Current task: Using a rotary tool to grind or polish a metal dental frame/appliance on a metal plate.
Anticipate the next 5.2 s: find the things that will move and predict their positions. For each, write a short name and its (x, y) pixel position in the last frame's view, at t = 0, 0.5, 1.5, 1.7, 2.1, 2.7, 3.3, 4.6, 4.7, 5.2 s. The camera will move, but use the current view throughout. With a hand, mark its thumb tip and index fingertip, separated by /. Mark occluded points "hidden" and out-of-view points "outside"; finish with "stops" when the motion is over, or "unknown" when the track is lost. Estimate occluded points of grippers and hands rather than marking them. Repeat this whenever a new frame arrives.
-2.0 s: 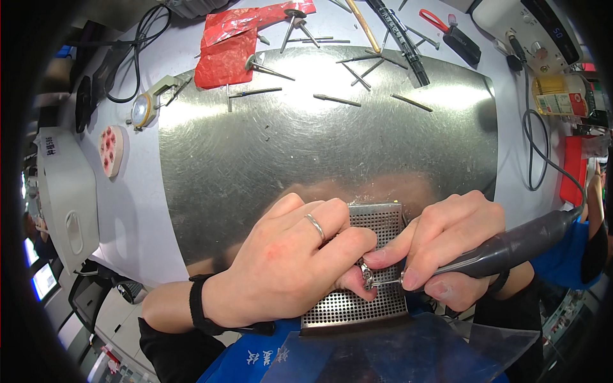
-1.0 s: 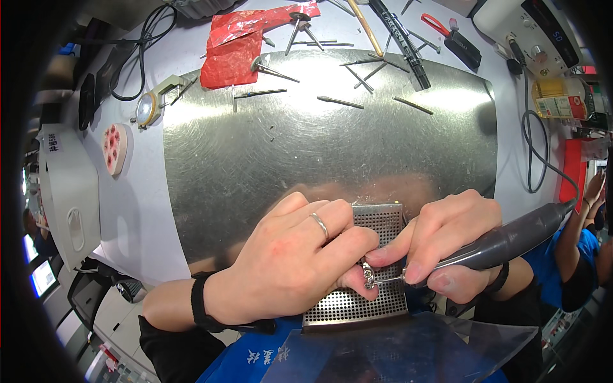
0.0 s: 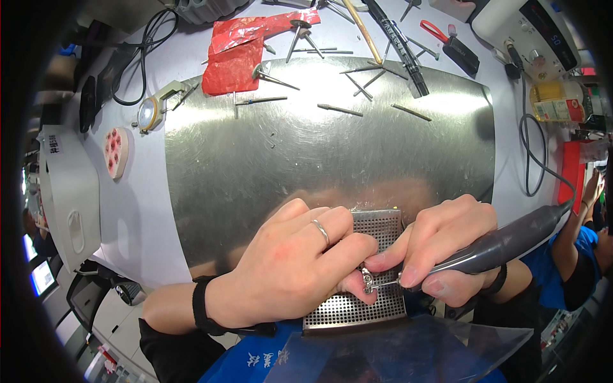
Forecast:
dark gray rotary handpiece: (492, 249) (492, 248) (491, 240) (489, 229) (477, 241) (473, 233) (474, 235) (505, 227) stops
small metal dental frame: (367, 280) (366, 279) (366, 271) (363, 259) (372, 236) (372, 240) (373, 238) (375, 266) stops
left hand: (374, 301)/(363, 250) (367, 291)/(361, 255) (369, 290)/(366, 249) (375, 282)/(369, 233) (380, 257)/(377, 207) (378, 247)/(370, 213) (382, 259)/(378, 223) (383, 279)/(357, 244) (384, 280)/(358, 242) (370, 265)/(367, 241)
right hand: (415, 288)/(404, 278) (419, 282)/(407, 279) (446, 267)/(415, 254) (476, 255)/(421, 214) (398, 249)/(405, 203) (397, 243)/(399, 207) (397, 246)/(403, 210) (426, 259)/(418, 256) (425, 261)/(418, 257) (432, 257)/(420, 263)

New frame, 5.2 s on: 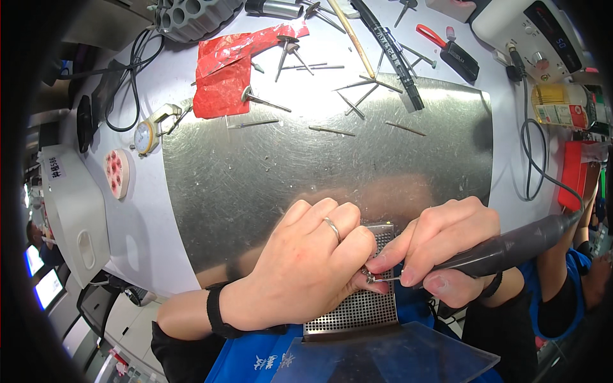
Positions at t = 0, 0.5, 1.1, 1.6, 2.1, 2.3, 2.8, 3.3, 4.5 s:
dark gray rotary handpiece: (493, 253) (492, 258) (493, 262) (493, 261) (493, 260) (493, 259) (492, 258) (497, 248) (484, 243)
small metal dental frame: (369, 276) (368, 274) (367, 275) (366, 275) (367, 276) (367, 276) (367, 276) (367, 271) (361, 262)
left hand: (366, 274)/(361, 254) (363, 273)/(362, 252) (377, 283)/(353, 251) (376, 284)/(353, 253) (375, 283)/(352, 252) (357, 272)/(358, 253) (363, 273)/(360, 254) (374, 281)/(358, 251) (367, 270)/(377, 251)

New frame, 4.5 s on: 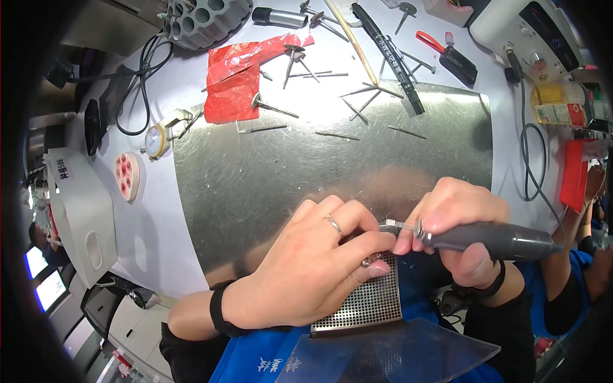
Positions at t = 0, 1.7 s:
dark gray rotary handpiece: (484, 238) (470, 263)
small metal dental frame: (367, 261) (385, 263)
left hand: (372, 269)/(382, 250) (379, 281)/(380, 259)
right hand: (454, 296)/(417, 238) (389, 272)/(421, 248)

